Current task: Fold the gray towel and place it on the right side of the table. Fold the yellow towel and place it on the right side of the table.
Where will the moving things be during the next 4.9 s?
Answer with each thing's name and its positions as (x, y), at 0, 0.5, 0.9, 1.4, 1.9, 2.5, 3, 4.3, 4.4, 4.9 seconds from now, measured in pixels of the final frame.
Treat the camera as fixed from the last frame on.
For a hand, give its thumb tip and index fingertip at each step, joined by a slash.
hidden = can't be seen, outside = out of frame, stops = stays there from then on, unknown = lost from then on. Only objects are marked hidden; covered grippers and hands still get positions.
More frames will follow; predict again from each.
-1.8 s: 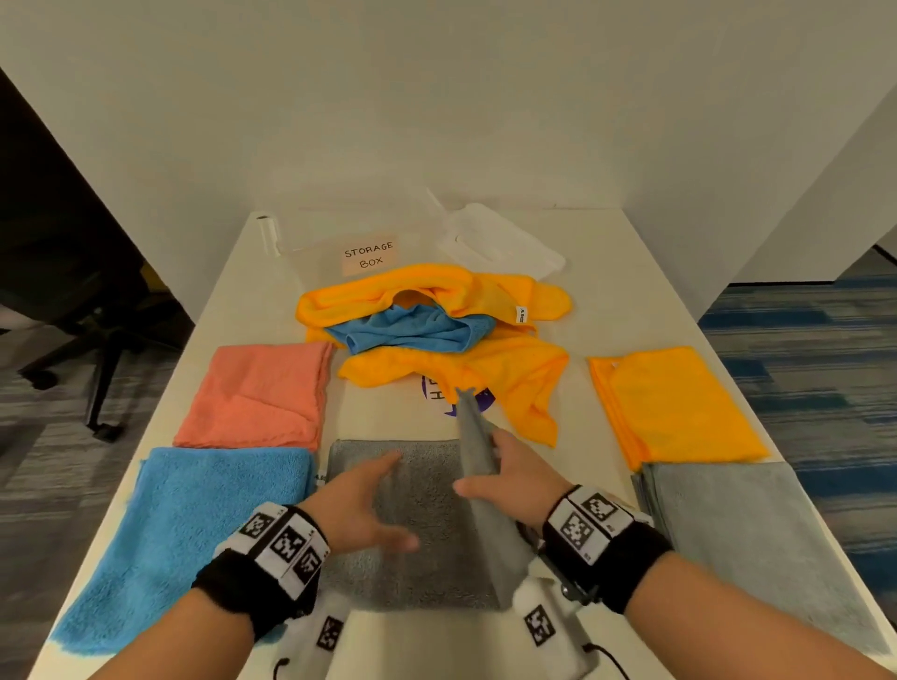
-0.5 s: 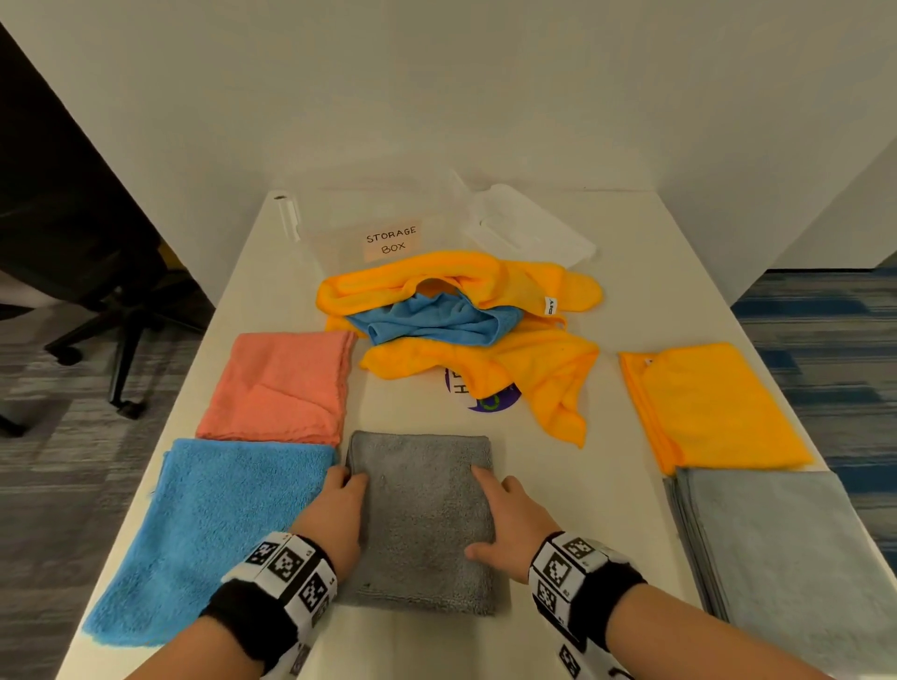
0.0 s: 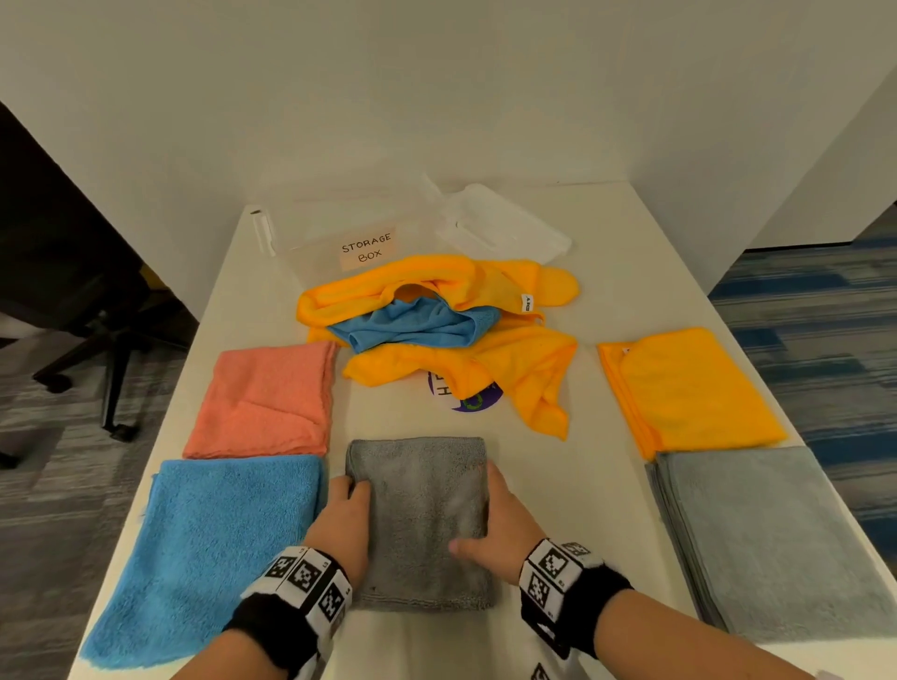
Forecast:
gray towel: (419, 522) (499, 514) (637, 514) (812, 541) (821, 543) (773, 518) stops
yellow towel: (484, 363) (484, 363) (484, 363) (484, 363) (484, 363) (484, 363) (484, 363) (579, 344) (570, 346) (477, 375)
left hand: (357, 527)/(368, 474) (433, 527)/(430, 458) (550, 535)/(583, 491) (735, 562)/(726, 479) (763, 579)/(720, 445) (742, 617)/(698, 472) (594, 501)/(588, 435) (393, 326)/(406, 316) (362, 319)/(377, 305) (309, 360)/(286, 302)
right hand: (444, 542)/(488, 454) (530, 512)/(535, 474) (668, 488)/(656, 441) (858, 562)/(812, 473) (848, 523)/(849, 436) (782, 554)/(793, 466) (811, 524)/(834, 444) (726, 162)/(733, 201) (719, 184)/(741, 198) (699, 300)/(689, 270)

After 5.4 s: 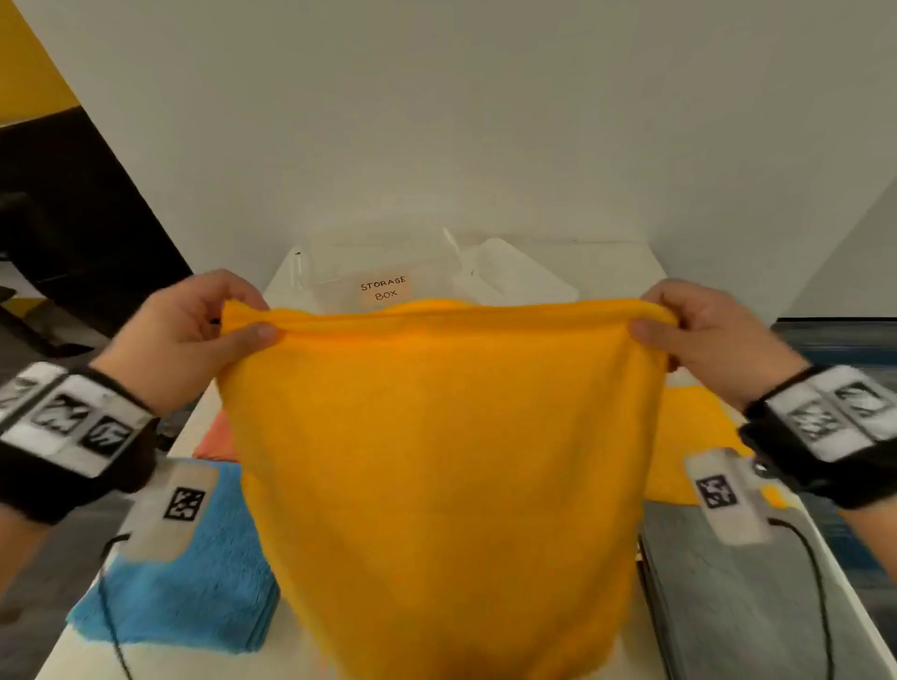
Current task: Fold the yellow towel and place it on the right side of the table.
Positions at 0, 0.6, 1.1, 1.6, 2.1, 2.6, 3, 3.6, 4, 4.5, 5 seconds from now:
yellow towel: (446, 484) (457, 478) (458, 490) (457, 493) (455, 498) (526, 504) (457, 507) (451, 511) (449, 513) (447, 513) (465, 507)
left hand: (280, 330)/(275, 313) (322, 456)/(323, 459) (289, 602)/(304, 561) (339, 513)/(339, 502) (362, 505)/(360, 448) (432, 528)/(446, 470) (440, 442)/(446, 468) (394, 479)/(419, 458) (399, 534)/(405, 454) (390, 535)/(370, 469) (446, 506)/(421, 468)
right hand: (621, 324)/(631, 330) (602, 465)/(606, 459) (596, 518)/(585, 516) (585, 503)/(576, 493) (550, 494)/(571, 484) (610, 464)/(617, 435) (442, 499)/(445, 440) (497, 522)/(485, 474) (501, 554)/(482, 481) (506, 590)/(489, 485) (505, 582)/(502, 469)

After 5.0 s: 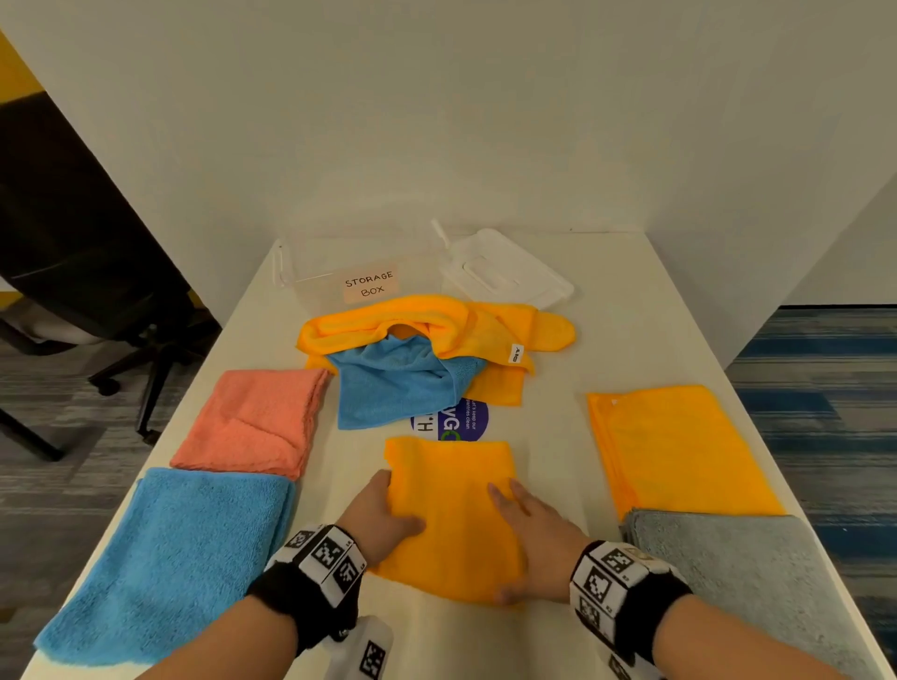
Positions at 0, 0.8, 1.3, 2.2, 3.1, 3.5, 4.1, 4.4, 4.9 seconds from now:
yellow towel: (451, 519) (632, 471) (640, 437) (696, 438) (681, 440) stops
yellow towel: (418, 318) (418, 318) (418, 318) (418, 318) (418, 318) (418, 318) (418, 318) (440, 317) (479, 261)
left hand: (431, 518)/(407, 476) (530, 406)/(509, 374) (647, 387)/(640, 371) (643, 463)/(628, 402) (614, 491)/(604, 418) (487, 433)/(486, 394) (433, 390)/(450, 339) (432, 328)/(439, 271) (423, 211)/(415, 171)
right hand: (492, 597)/(490, 477) (596, 416)/(611, 428) (676, 405)/(669, 384) (722, 436)/(730, 392) (736, 502)/(721, 407) (734, 469)/(746, 402) (493, 396)/(484, 369) (470, 325)/(471, 287) (524, 162)/(509, 120)

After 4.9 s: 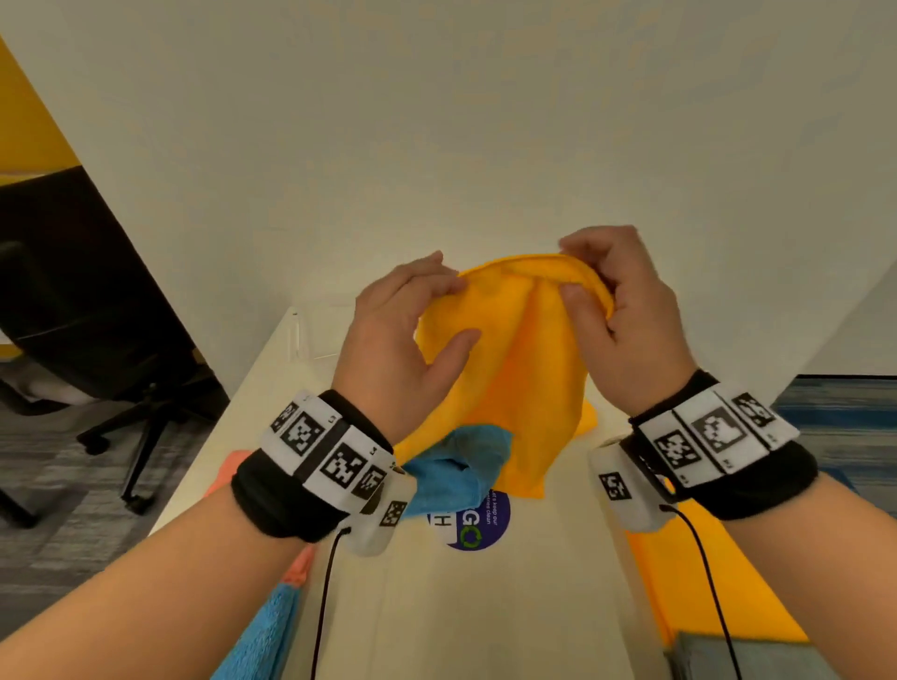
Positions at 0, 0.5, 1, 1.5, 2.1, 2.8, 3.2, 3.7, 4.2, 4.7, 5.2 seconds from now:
yellow towel: (512, 358) (577, 495) (484, 579) (576, 522) (537, 389) outside (487, 676) (490, 666) stops
left hand: (470, 324)/(464, 286) (414, 451)/(406, 443) (508, 481)/(511, 441) (462, 549)/(438, 549) (263, 299)/(276, 312) outside (318, 594)/(311, 605) (333, 559)/(326, 570) (338, 551)/(331, 555) (354, 564)/(353, 522) (417, 679)/(428, 566)
right hand: (574, 280)/(562, 244) (710, 267)/(716, 260) (511, 529)/(529, 364) (672, 304)/(678, 326) (806, 274)/(848, 280) outside (637, 594)/(647, 596) (624, 575)/(636, 571) (627, 571)/(630, 568) (613, 564)/(620, 551) (584, 589)/(569, 559)

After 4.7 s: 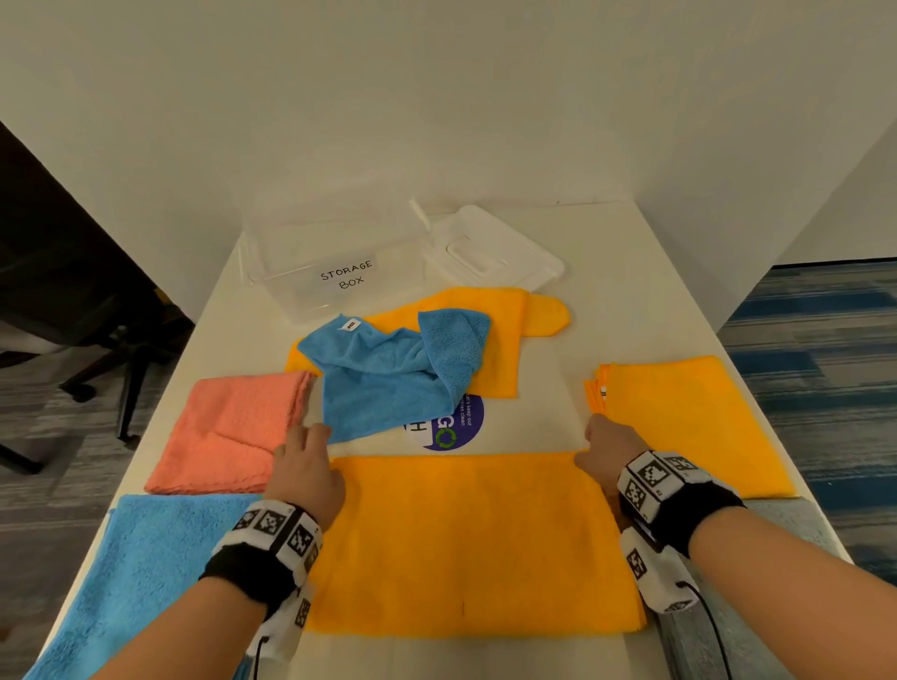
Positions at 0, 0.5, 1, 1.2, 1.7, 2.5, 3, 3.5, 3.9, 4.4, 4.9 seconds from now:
yellow towel: (469, 543) (474, 545) (468, 527) (469, 529) (519, 519) (442, 531) (444, 528) (448, 528) (476, 545) (659, 464) (716, 428)
left hand: (333, 472)/(328, 435) (401, 561)/(406, 467) (391, 555)/(387, 458) (399, 551)/(387, 456) (409, 545)/(403, 485) (383, 496)/(390, 435) (382, 563)/(390, 477) (386, 568)/(395, 488) (418, 583)/(432, 510) (598, 514)/(578, 429) (663, 483)/(635, 386)
right hand: (580, 449)/(588, 437) (553, 473)/(541, 448) (575, 441)/(583, 439) (570, 483)/(581, 473) (633, 460)/(637, 462) (457, 509)/(440, 476) (504, 562)/(473, 498) (511, 571)/(478, 498) (520, 543)/(507, 504) (728, 468)/(691, 399) (764, 445)/(736, 382)

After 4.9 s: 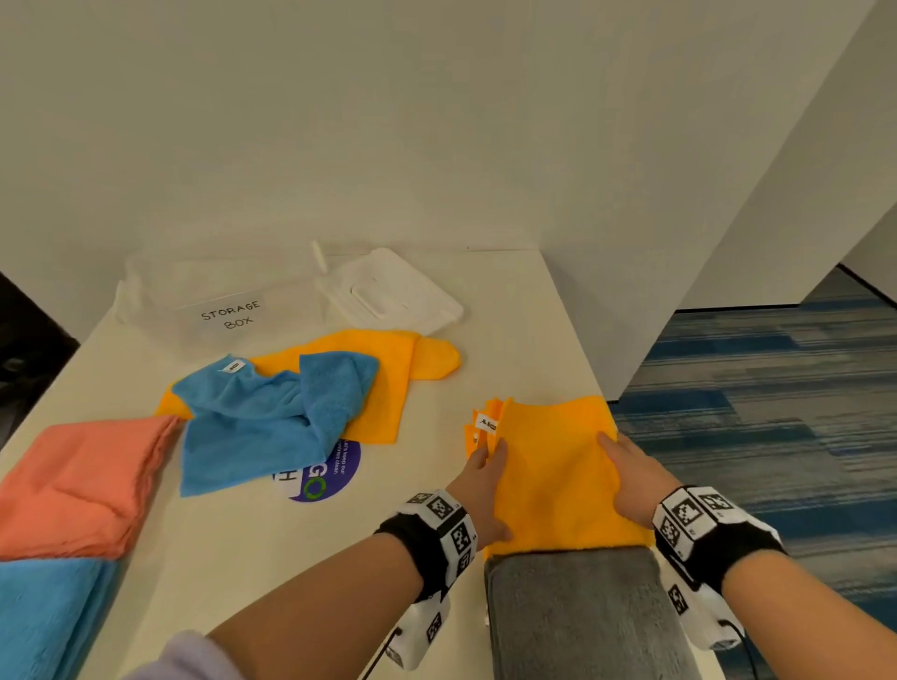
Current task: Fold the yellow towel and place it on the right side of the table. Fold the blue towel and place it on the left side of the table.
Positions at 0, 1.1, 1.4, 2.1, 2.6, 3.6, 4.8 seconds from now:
yellow towel: (563, 477) (544, 478) stops
blue towel: (271, 418) (271, 418) (271, 418) (282, 437) (304, 398) (305, 523) (236, 336)
left hand: (517, 533)/(500, 433) (430, 505)/(430, 450) (336, 480)/(350, 443) (260, 459)/(255, 448) (97, 357)/(102, 357) (162, 575)/(176, 558) outside
right hand: (619, 491)/(600, 428) (612, 500)/(633, 422) (534, 442)/(542, 388) (298, 448)/(311, 435) (373, 358)/(391, 349) (168, 574)/(164, 551) (497, 250)/(493, 265)

